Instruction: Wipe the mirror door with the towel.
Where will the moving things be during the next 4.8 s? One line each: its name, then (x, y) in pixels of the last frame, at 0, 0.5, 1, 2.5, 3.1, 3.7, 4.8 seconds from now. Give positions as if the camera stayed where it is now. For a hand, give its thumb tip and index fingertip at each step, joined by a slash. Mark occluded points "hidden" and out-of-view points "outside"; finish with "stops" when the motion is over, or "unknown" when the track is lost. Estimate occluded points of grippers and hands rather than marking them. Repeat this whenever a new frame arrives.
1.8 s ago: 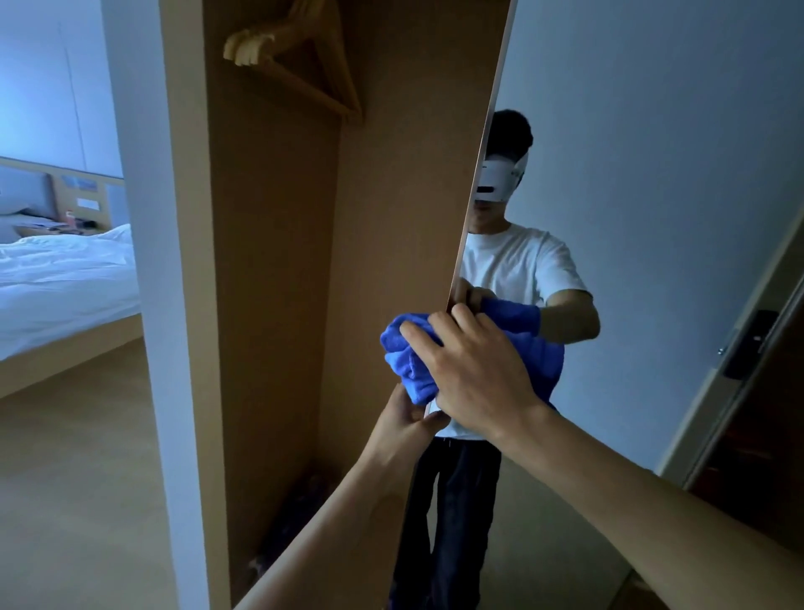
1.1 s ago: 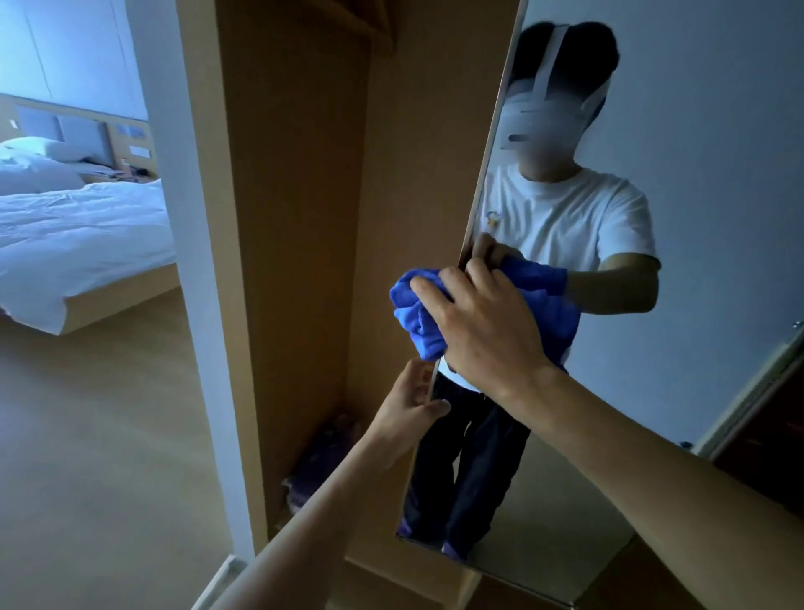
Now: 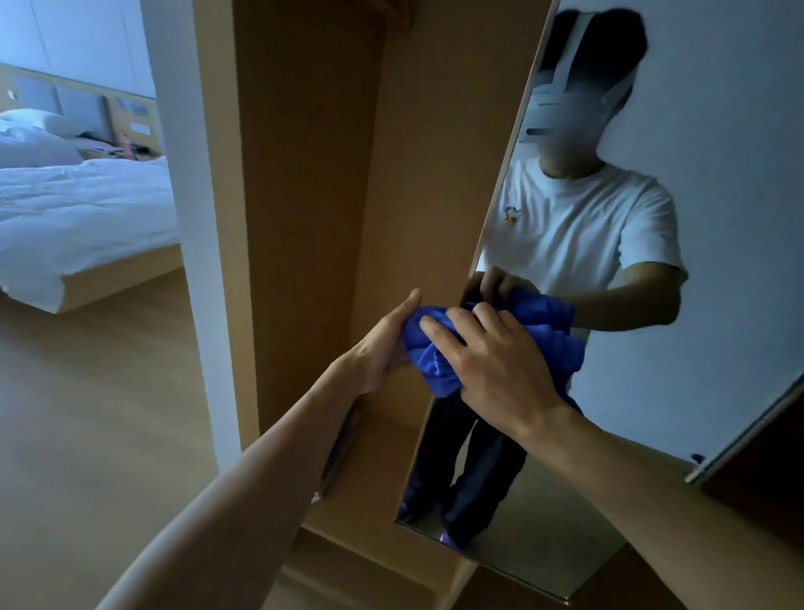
blue towel: (455, 352) (472, 374) (452, 426) (431, 520) (437, 516) (423, 559) (396, 559)
framed mirror door: (622, 296) (610, 304) (585, 328) (515, 399) (505, 424) (500, 437) (512, 446)
left hand: (417, 289)/(449, 322) (447, 267)/(468, 297) (436, 307)/(458, 324) (420, 385)/(435, 388) (414, 417)/(429, 433) (413, 436)/(410, 458) (404, 490)/(406, 496)
right hand: (470, 356)/(440, 316) (444, 379)/(427, 342) (435, 433)/(413, 394) (397, 526)/(383, 506) (404, 519)/(390, 487) (396, 563)/(380, 534) (408, 547)/(391, 532)

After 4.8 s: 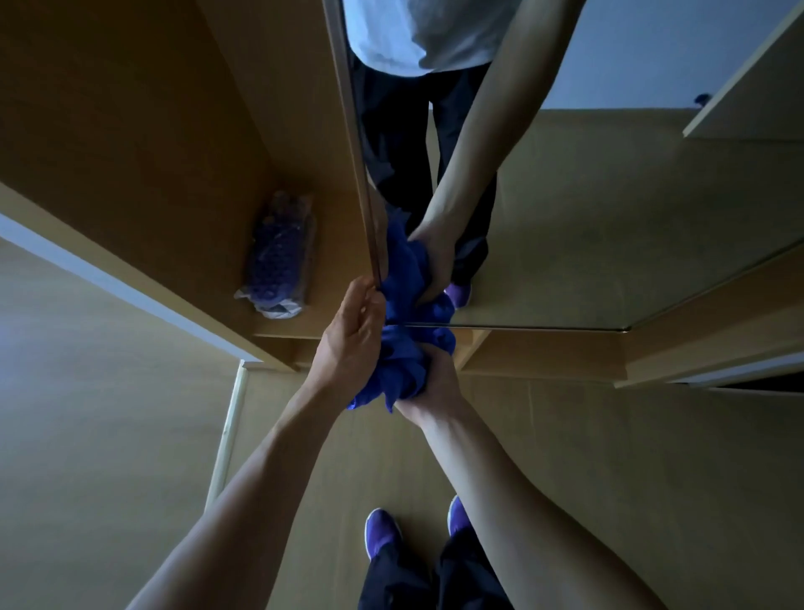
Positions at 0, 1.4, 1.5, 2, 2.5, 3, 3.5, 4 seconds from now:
blue towel: (400, 365) (516, 365) (520, 365) (504, 364) (563, 366) (598, 371) (597, 375) (669, 367)
framed mirror door: (553, 157) (527, 151) (526, 149) (516, 142) (518, 139) (502, 143) (492, 134) (504, 73)
left hand: (377, 293)/(386, 296) (387, 327)/(385, 310) (396, 328)/(387, 304) (428, 323)/(379, 299) (448, 331)/(384, 325) (499, 330)/(510, 319) (525, 330)/(536, 320) (570, 356)/(578, 355)
right hand: (412, 346)/(382, 339) (533, 342)/(523, 338) (539, 343)/(529, 337) (521, 340)/(507, 337) (582, 340)/(565, 335) (615, 342)/(598, 337) (616, 348)/(603, 343) (674, 324)/(688, 318)

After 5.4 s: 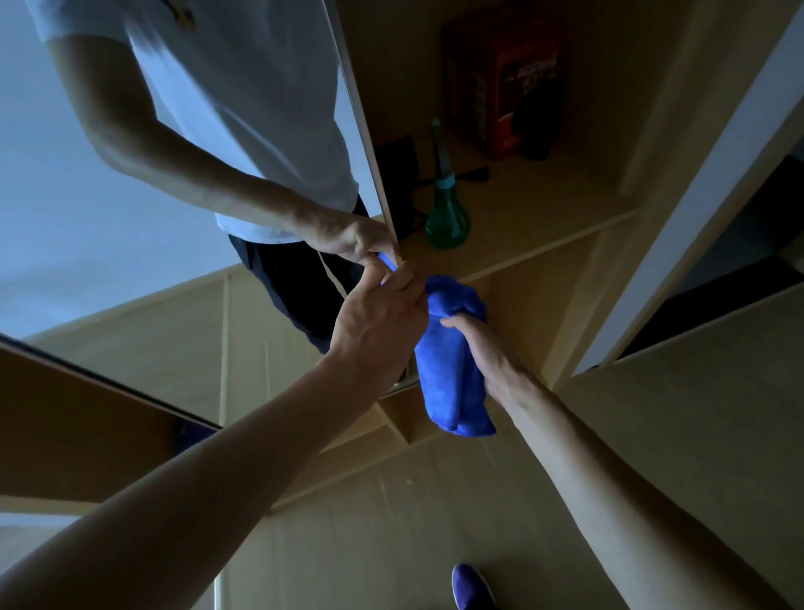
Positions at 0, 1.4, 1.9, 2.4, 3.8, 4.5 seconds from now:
blue towel: (450, 358) (440, 295) (432, 226) (421, 122) (424, 84) outside
framed mirror door: (201, 220) outside outside outside hidden hidden
left hand: (404, 325)/(405, 306) (364, 162)/(357, 147) (327, 58)/(321, 33) outside unknown
right hand: (440, 320)/(440, 318) (421, 233)/(422, 233) unknown

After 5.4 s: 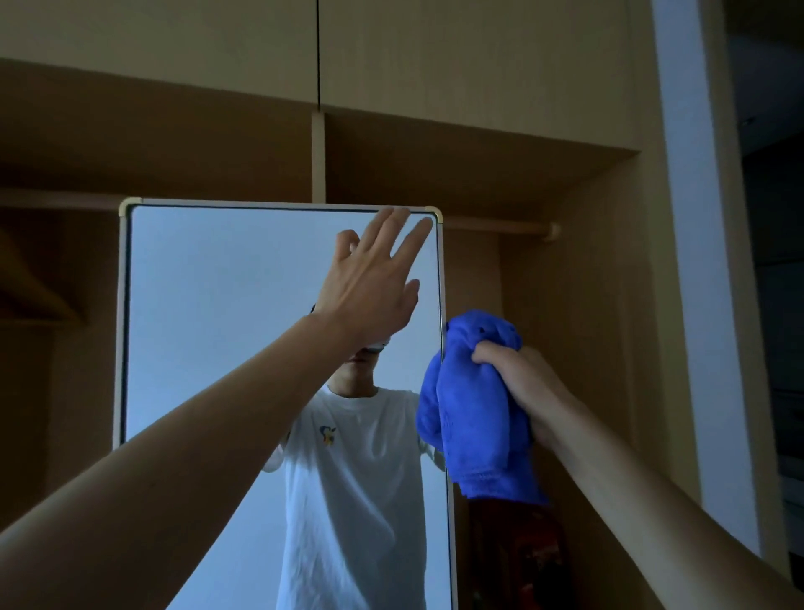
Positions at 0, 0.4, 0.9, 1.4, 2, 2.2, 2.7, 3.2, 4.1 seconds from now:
blue towel: (482, 409) (477, 357) (473, 293) (480, 258) (482, 233) (466, 229) (380, 225) (411, 231) (289, 230)
framed mirror door: (284, 409) (284, 392) (282, 386) (281, 381) (285, 367) (285, 362) (282, 364) (284, 369) (300, 371)
left hand: (412, 279)/(419, 216) (400, 242)/(389, 197) (402, 238)/(391, 195) (400, 236)/(392, 195) (314, 210)/(307, 191) (283, 215)/(279, 193) (277, 209)/(286, 195) (202, 208)/(197, 192) (145, 235)/(126, 187)
right hand: (472, 359)/(472, 370) (466, 310)/(461, 316) (464, 252)/(462, 256) (458, 212)/(460, 213) (431, 198)/(448, 195) (422, 196)/(435, 187) (327, 186)/(345, 189) (356, 188)/(379, 192) (234, 185)/(252, 183)

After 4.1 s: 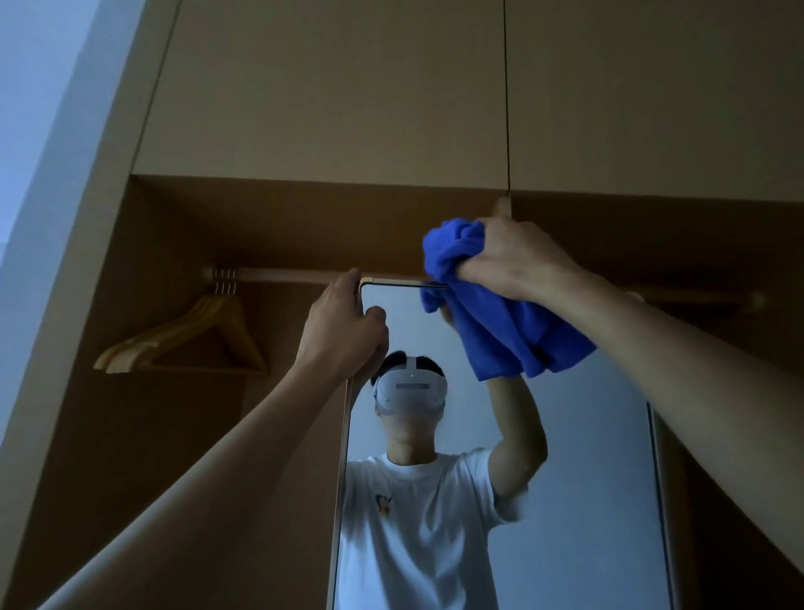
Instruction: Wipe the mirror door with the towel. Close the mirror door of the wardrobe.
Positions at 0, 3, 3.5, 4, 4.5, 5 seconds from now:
blue towel: (499, 308) hidden hidden outside outside outside
framed mirror door: (502, 453) hidden outside outside outside outside
left hand: (375, 311)/(358, 271) outside outside outside outside outside

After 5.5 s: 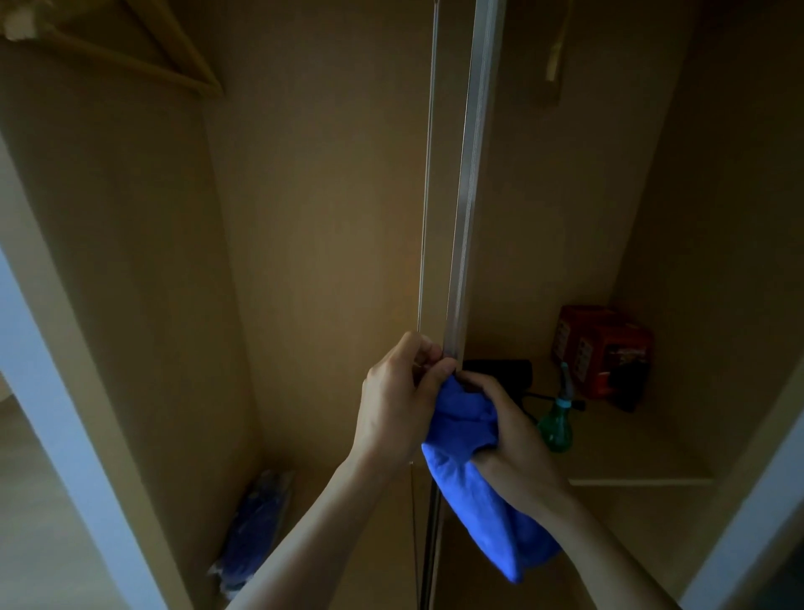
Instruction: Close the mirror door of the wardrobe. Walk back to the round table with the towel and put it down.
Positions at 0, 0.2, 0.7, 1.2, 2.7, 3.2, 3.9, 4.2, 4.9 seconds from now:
blue towel: (477, 478) (474, 454) (466, 415) (460, 398) (446, 537) outside outside hidden hidden
framed mirror door: (442, 283) (441, 272) (438, 263) (436, 260) (423, 295) (423, 295) hidden hidden hidden
left hand: (447, 361)/(441, 364) (444, 345)/(436, 350) (436, 322)/(430, 327) (432, 313)/(427, 318) (441, 479)/(436, 478) (537, 584)/(525, 591) outside unknown
right hand: (458, 438)/(452, 378) (455, 415)/(443, 363) (445, 381)/(435, 338) (443, 362)/(435, 333) (441, 457)/(447, 464) (556, 560)/(549, 571) outside unknown

